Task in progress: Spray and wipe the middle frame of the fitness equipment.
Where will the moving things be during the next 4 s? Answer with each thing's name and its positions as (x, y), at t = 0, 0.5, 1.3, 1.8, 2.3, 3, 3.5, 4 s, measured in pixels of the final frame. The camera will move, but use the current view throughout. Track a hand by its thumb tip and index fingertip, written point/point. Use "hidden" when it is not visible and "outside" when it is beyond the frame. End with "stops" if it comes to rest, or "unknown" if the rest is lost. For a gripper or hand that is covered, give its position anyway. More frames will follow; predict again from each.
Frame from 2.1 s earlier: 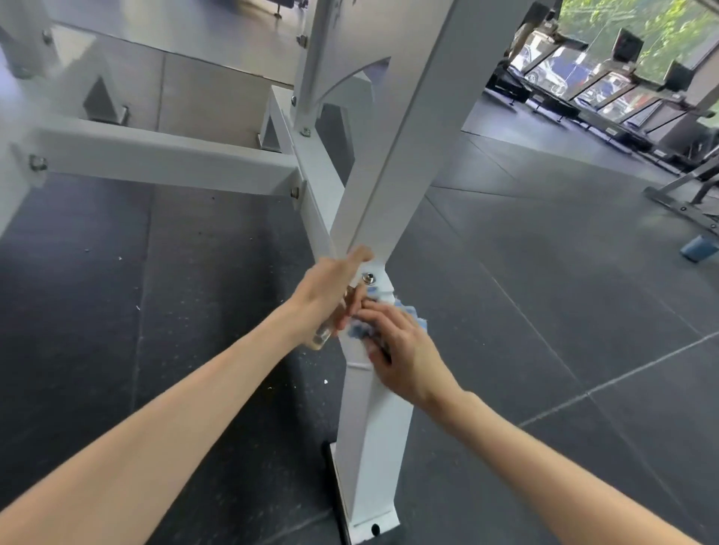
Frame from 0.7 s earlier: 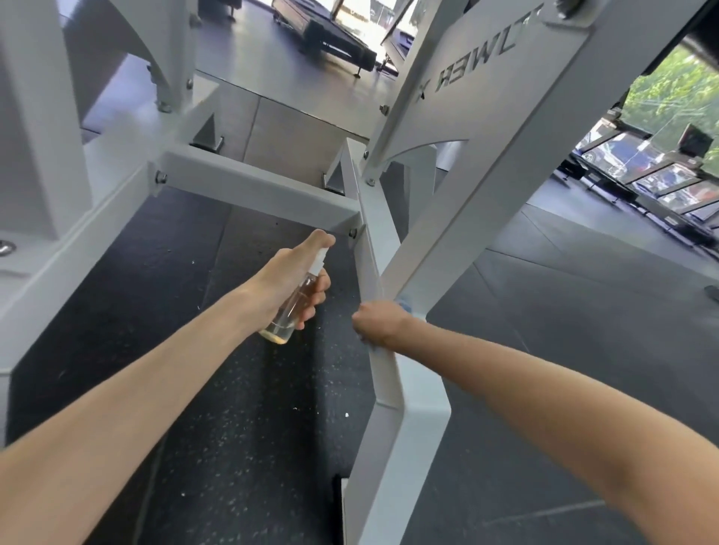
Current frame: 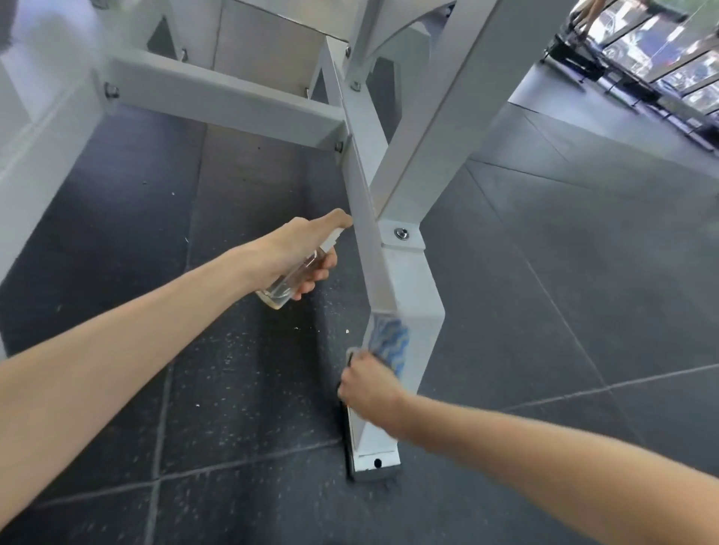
clear spray bottle: (298, 272) (303, 259) (301, 280) (306, 281) (314, 288) (321, 277) (315, 260) (318, 246)
blue and white cloth: (388, 343) (409, 251) (402, 275) (400, 298) (402, 398) (431, 302) (427, 275) (386, 261)
left hand: (355, 224)/(327, 264) (361, 204)/(335, 249) (360, 226)/(331, 269) (369, 235)/(338, 275) (375, 241)/(344, 281) (379, 229)/(351, 269) (375, 206)/(346, 249) (380, 186)/(353, 236)
right hand: (356, 390)/(360, 393) (407, 229)/(399, 220) (408, 274)/(402, 274) (398, 322)/(397, 291) (411, 393)/(427, 376) (444, 259)/(433, 269) (444, 238)/(441, 242) (386, 279)/(380, 246)

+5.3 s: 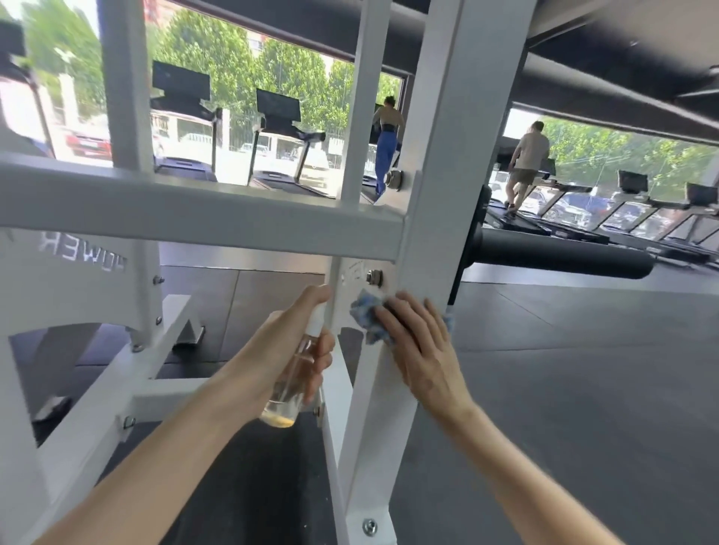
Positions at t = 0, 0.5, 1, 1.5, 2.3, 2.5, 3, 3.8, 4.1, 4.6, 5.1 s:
clear spray bottle: (294, 374) (325, 357) (305, 456) (328, 345) (190, 214) (195, 197) outside outside outside outside outside
blue and white cloth: (382, 316) (441, 221) (392, 472) (435, 303) (387, 201) (386, 188) outside outside (432, 148) (391, 106) (187, 168)
left hand: (340, 289)/(327, 355) (377, 269)/(358, 343) (366, 369)/(340, 437) (389, 254)/(365, 328) (269, 112)/(233, 194) (278, 92)/(236, 175) outside outside outside outside outside
right hand: (396, 334)/(381, 305) (415, 244)/(436, 207) (391, 466)/(404, 449) (420, 303)/(446, 282) (371, 211)/(354, 195) (354, 199)/(339, 170) outside outside (404, 156)/(389, 159) (328, 80)/(320, 100) (146, 181)/(162, 177)

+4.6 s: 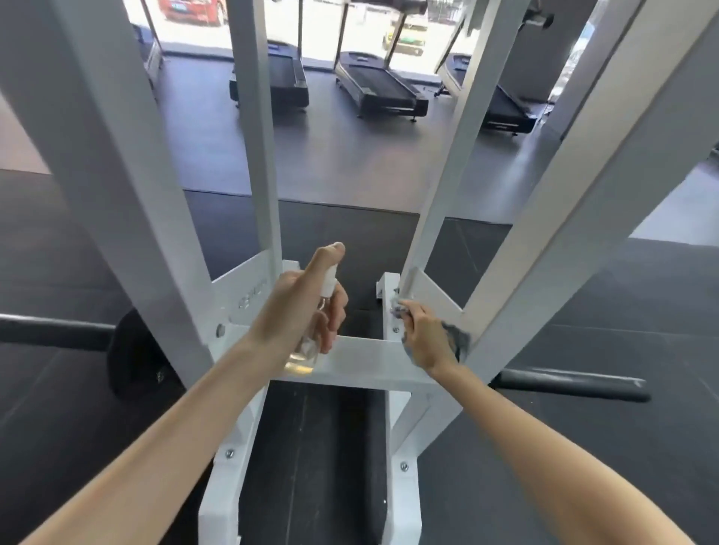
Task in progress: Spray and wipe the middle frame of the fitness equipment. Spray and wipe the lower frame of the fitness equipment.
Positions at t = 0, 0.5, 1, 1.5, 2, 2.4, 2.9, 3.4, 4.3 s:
clear spray bottle: (311, 331) (194, 374) (154, 388) (121, 429) (127, 453) (206, 428) (279, 304) (445, 82) hidden
blue and white cloth: (443, 331) (321, 332) (352, 338) (258, 352) (343, 368) (358, 371) (428, 281) outside hidden
left hand: (346, 248)/(338, 314) (220, 303)/(217, 359) (186, 315)/(182, 373) (151, 346)/(150, 407) (152, 365)/(153, 431) (229, 342)/(229, 405) (314, 179)/(316, 273) outside/(552, 1) unknown
right hand: (405, 310)/(400, 302) (305, 355)/(308, 331) (339, 354)/(348, 337) (245, 362)/(236, 326) (334, 378)/(323, 349) (358, 381)/(328, 363) (437, 314)/(401, 271) outside unknown

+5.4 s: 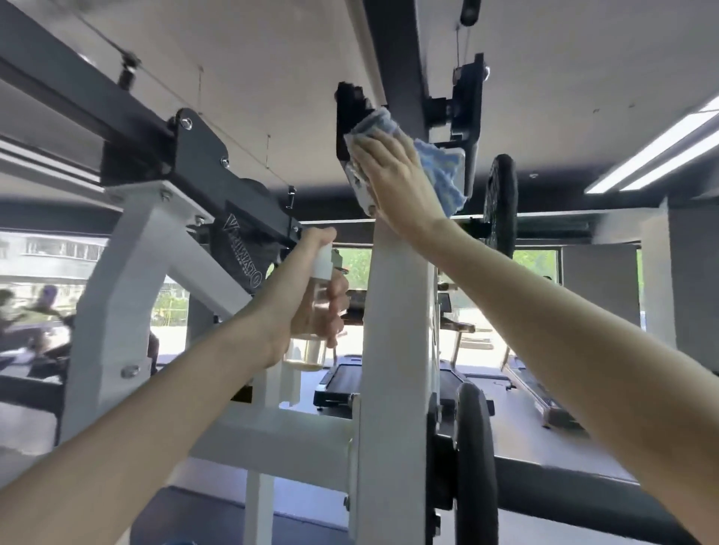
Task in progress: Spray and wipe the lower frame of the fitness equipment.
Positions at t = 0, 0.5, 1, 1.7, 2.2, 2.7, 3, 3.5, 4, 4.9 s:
clear spray bottle: (311, 312) (334, 265) (406, 247) (461, 198) (460, 235) (480, 255) (486, 250) (500, 241) (504, 246) (508, 129)
blue and white cloth: (416, 165) (443, 170) (487, 170) (478, 154) (437, 211) (427, 198) (425, 262) (428, 211) (423, 239) (486, 175)
left hand: (342, 234)/(335, 293) (367, 192)/(358, 250) (479, 156)/(420, 219) (497, 138)/(492, 187) (482, 174)/(486, 222) (489, 195)/(499, 243) (491, 186)/(504, 237) (507, 183)/(517, 230) (507, 193)/(515, 236) (521, 117)/(520, 135)
right hand: (375, 179)/(363, 152) (400, 173)/(382, 144) (457, 191)/(448, 152) (478, 155)/(472, 139) (428, 220)/(431, 192) (428, 217)/(422, 190) (424, 288)/(417, 256) (425, 230)/(426, 204) (415, 266)/(414, 240) (505, 163)/(501, 147)

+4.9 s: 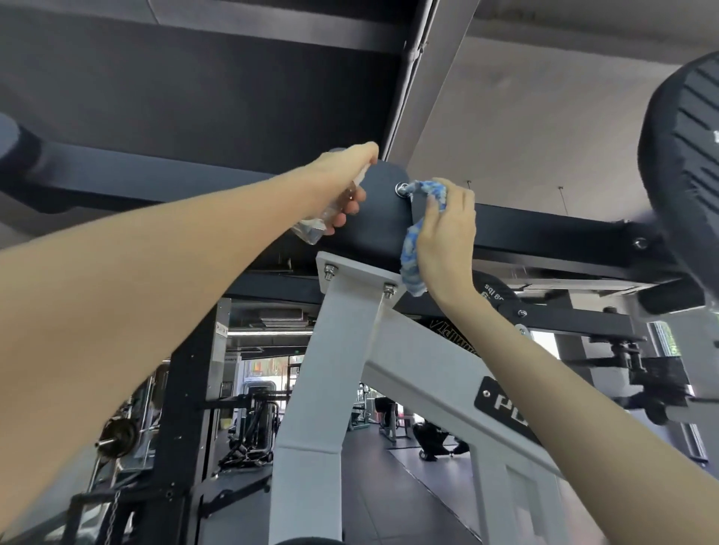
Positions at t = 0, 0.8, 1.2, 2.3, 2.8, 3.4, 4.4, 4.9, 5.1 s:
clear spray bottle: (327, 210) (224, 243) (190, 255) outside outside outside (36, 285) outside outside
blue and white cloth: (419, 228) (368, 223) (340, 215) (105, 172) (25, 143) (43, 157) (246, 183) (18, 145) (10, 131)
left hand: (376, 162)/(363, 192) (268, 184)/(253, 227) (231, 195)/(214, 238) outside outside outside (83, 229)/(54, 271) outside outside
right hand: (436, 197)/(426, 183) (333, 231)/(321, 198) (307, 241)/(289, 227) (67, 166)/(56, 153) outside (36, 121)/(37, 123) (182, 150)/(212, 158) outside/(3, 107) outside

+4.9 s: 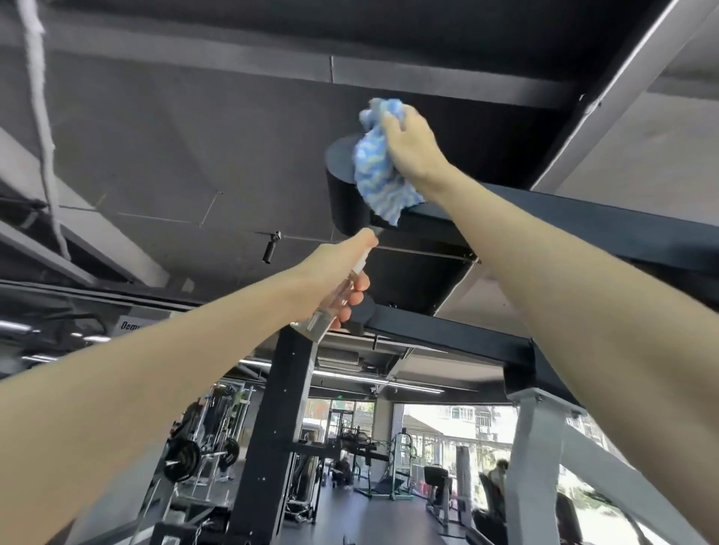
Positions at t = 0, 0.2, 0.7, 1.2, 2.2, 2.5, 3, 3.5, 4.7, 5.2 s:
clear spray bottle: (333, 301) (284, 286) (263, 303) (331, 312) (435, 354) (460, 342) (555, 358) outside outside (649, 389)
blue and white cloth: (383, 166) (380, 152) (387, 190) (439, 204) (617, 256) (635, 267) (687, 260) outside outside (642, 273)
left hand: (381, 242)/(360, 283) (331, 231)/(306, 272) (315, 246)/(289, 286) (376, 253)/(353, 297) (472, 293)/(462, 339) (499, 283)/(486, 329) (598, 292)/(585, 342) outside outside (688, 305)/(699, 372)
right hand: (379, 116)/(378, 130) (318, 133)/(330, 145) (377, 225)/(341, 211) (397, 203)/(406, 158) (593, 281)/(625, 207) (599, 279)/(638, 207) outside/(703, 232) outside outside (644, 246)/(705, 226)

